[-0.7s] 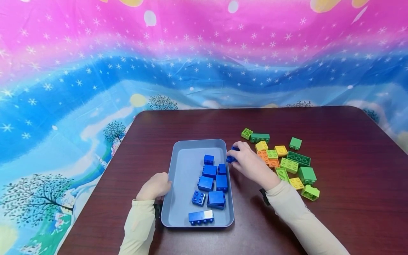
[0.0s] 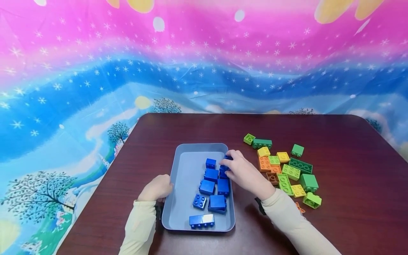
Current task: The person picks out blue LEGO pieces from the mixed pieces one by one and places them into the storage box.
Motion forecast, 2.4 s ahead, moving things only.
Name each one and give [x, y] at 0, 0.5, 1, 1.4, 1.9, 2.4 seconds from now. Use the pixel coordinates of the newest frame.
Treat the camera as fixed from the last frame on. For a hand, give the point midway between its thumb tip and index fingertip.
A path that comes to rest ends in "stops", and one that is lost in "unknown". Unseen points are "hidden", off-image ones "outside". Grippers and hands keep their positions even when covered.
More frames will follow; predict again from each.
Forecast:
blue LEGO brick: [226, 166] [218, 170] [208, 175] [201, 178] [197, 178] [197, 178]
right hand: [225, 170] [216, 176] [207, 181] [200, 184] [196, 184] [195, 184]

